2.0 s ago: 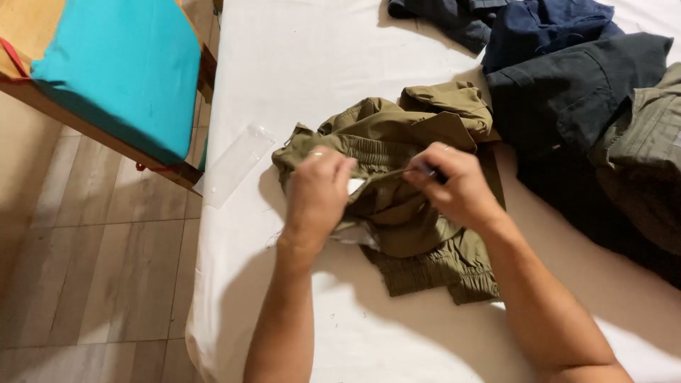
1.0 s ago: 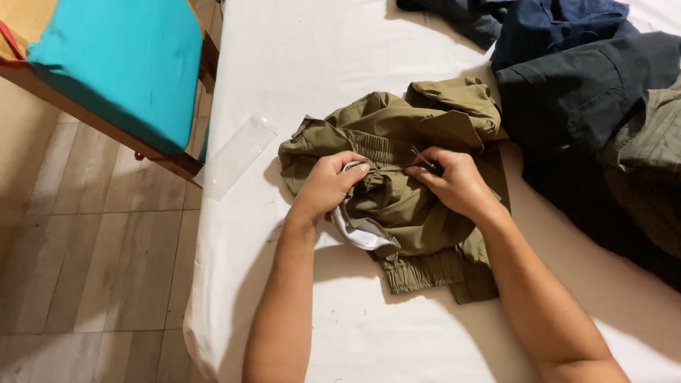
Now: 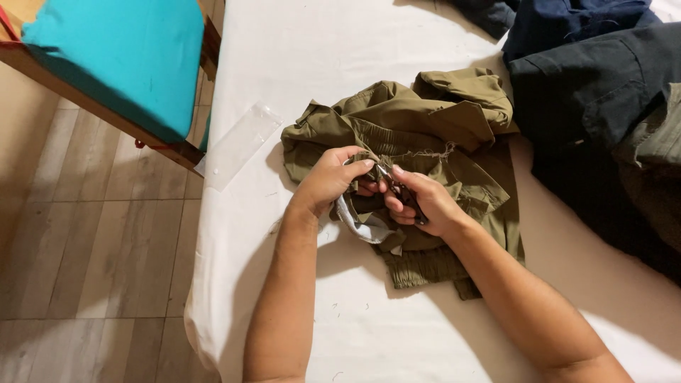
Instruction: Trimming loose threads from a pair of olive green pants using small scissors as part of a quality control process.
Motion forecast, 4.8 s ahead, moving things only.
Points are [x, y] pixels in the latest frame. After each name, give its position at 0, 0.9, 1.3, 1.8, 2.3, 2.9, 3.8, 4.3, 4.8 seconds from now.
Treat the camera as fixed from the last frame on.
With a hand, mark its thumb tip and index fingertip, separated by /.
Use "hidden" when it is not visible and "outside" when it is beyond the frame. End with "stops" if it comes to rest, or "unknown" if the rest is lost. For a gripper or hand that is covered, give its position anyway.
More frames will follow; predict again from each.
small black thread scissors: [400, 190] [403, 188] [411, 185] [422, 167] [443, 151] [409, 183] [408, 183] [412, 182] [420, 181]
left hand: [375, 162]/[380, 159] [380, 164]/[383, 158] [379, 166]/[383, 160] [376, 150]/[381, 148] [381, 149]/[384, 146] [386, 145]/[390, 144] stops
right hand: [397, 164]/[382, 188] [399, 163]/[386, 182] [405, 157]/[396, 174] [402, 167]/[408, 172] [447, 132]/[435, 133] [411, 157]/[389, 178] [409, 159]/[390, 177] [415, 156]/[396, 172] [422, 154]/[404, 172]

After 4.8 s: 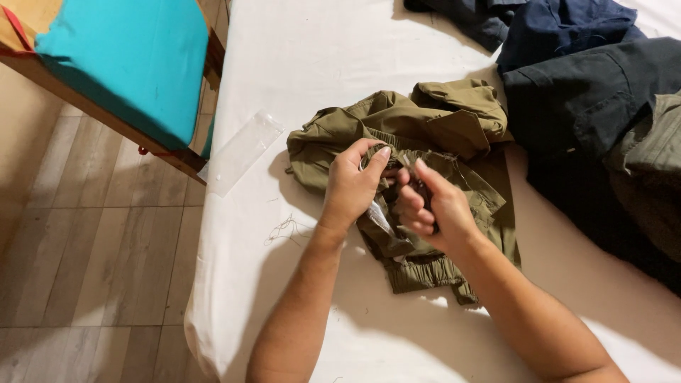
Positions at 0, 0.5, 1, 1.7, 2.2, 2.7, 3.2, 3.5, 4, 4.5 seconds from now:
small black thread scissors: [418, 186] [413, 187] [422, 180] [447, 158] [444, 158] [437, 159] [401, 193] [400, 189] [400, 187] [422, 173]
left hand: [390, 149]/[392, 146] [390, 148]/[392, 146] [391, 151]/[394, 149] [354, 139]/[356, 146] [372, 168]/[397, 152] [381, 182]/[373, 175] [380, 169]/[370, 167] [383, 169]/[374, 167] [383, 171]/[375, 169] [381, 175]/[377, 171]
right hand: [420, 160]/[403, 178] [414, 162]/[399, 179] [422, 157]/[412, 173] [430, 160]/[429, 156] [421, 160]/[423, 155] [417, 164]/[420, 159] [397, 170]/[383, 189] [398, 165]/[386, 187] [398, 164]/[388, 185] [425, 148]/[408, 154]

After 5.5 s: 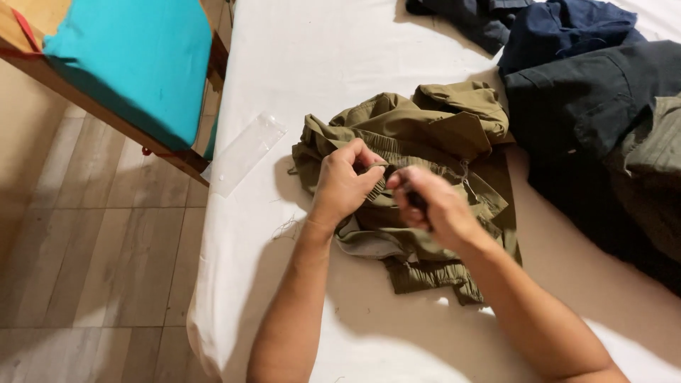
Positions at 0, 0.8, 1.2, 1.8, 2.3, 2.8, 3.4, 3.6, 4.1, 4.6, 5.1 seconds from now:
small black thread scissors: [413, 196] [402, 194] [404, 193] [425, 173] [443, 166] [452, 179] [409, 194] [409, 192] [416, 191] [445, 156] [437, 175]
left hand: [381, 169]/[372, 170] [377, 169]/[371, 171] [378, 170]/[372, 173] [383, 174]/[372, 174] [384, 174]/[387, 170] [379, 161]/[381, 157] [384, 166]/[386, 163] [383, 165]/[385, 163] [383, 164]/[384, 160] [375, 158]/[377, 156] [372, 155]/[373, 156]
right hand: [415, 169]/[393, 183] [401, 171]/[386, 190] [399, 170]/[388, 189] [406, 173]/[408, 172] [420, 171]/[427, 167] [444, 145]/[420, 154] [405, 170]/[389, 192] [405, 170]/[390, 190] [408, 165]/[396, 182] [434, 162]/[437, 162] [408, 175]/[409, 163]

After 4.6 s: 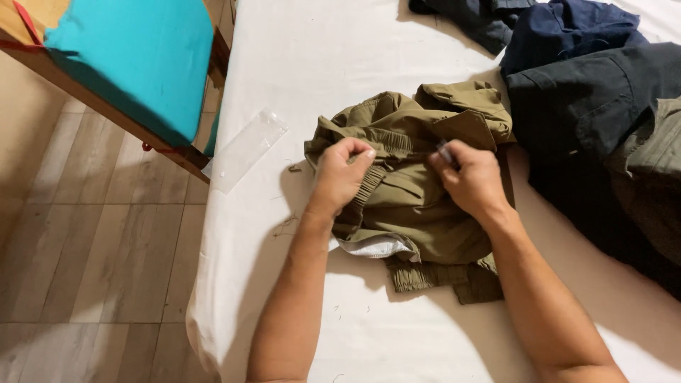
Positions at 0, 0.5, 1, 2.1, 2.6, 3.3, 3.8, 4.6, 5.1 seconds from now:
small black thread scissors: [446, 155] [438, 174] [421, 175] [425, 171] [426, 169] [413, 188] [411, 187] [436, 171] [446, 162]
left hand: [376, 156]/[378, 155] [373, 154]/[374, 155] [379, 163]/[378, 162] [382, 175]/[378, 174] [380, 177]/[379, 175] [386, 163]/[386, 157] [387, 164]/[389, 158] [387, 173]/[389, 166] [386, 173]/[391, 171]
right hand: [434, 162]/[438, 161] [408, 174]/[409, 162] [397, 177]/[403, 173] [407, 170]/[403, 168] [406, 168]/[404, 167] [412, 162]/[391, 183] [407, 165]/[397, 189] [406, 170]/[416, 146] [431, 166]/[439, 167]

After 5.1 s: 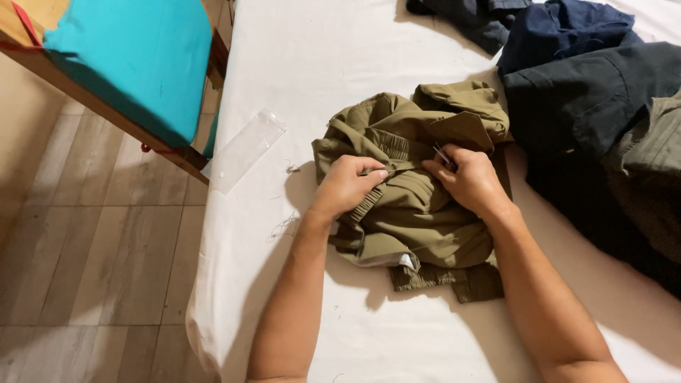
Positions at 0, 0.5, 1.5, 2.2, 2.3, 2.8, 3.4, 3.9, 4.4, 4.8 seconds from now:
olive green pants: [410, 190] [411, 190] [412, 188] [412, 188] [413, 188] [411, 189] [411, 188] [439, 194] [430, 191] [421, 196]
small black thread scissors: [445, 160] [419, 183] [414, 186] [416, 187] [417, 187] [419, 172] [434, 159] [559, 128] [526, 151] [408, 182]
left hand: [384, 171]/[390, 169] [380, 171]/[388, 162] [379, 164]/[387, 155] [380, 164]/[387, 154] [381, 164]/[389, 154] [385, 180]/[387, 163] [356, 161]/[365, 152] [395, 156]/[398, 162] [376, 154]/[379, 154] [371, 155]/[375, 151]
right hand: [429, 164]/[437, 165] [417, 160]/[394, 185] [409, 165]/[395, 189] [407, 167]/[398, 186] [407, 166]/[398, 185] [406, 174]/[412, 172] [412, 172]/[436, 165] [526, 134]/[533, 145] [542, 134]/[494, 140] [408, 160]/[388, 175]

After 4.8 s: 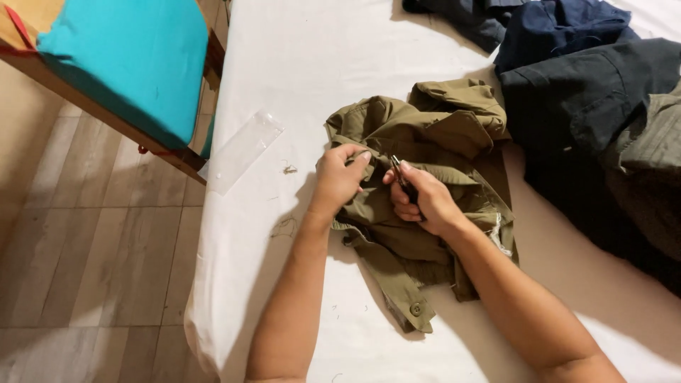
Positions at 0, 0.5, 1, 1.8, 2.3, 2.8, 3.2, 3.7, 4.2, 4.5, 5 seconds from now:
small black thread scissors: [405, 183] [402, 190] [401, 188] [410, 181] [427, 164] [437, 160] [429, 184] [413, 182] [413, 180] [413, 181] [428, 166]
left hand: [369, 157]/[373, 153] [376, 159]/[376, 156] [377, 162]/[377, 157] [378, 160]/[379, 156] [369, 173]/[383, 162] [382, 157]/[384, 161] [382, 150]/[386, 157] [381, 154]/[384, 159] [382, 154]/[385, 157] stops
right hand: [405, 161]/[385, 176] [402, 164]/[382, 186] [401, 163]/[383, 186] [412, 153]/[391, 174] [414, 164]/[413, 162] [425, 169]/[422, 153] [433, 154]/[405, 174] [410, 160]/[399, 185] [410, 158]/[399, 182] [408, 160]/[401, 180] [413, 168]/[419, 165]

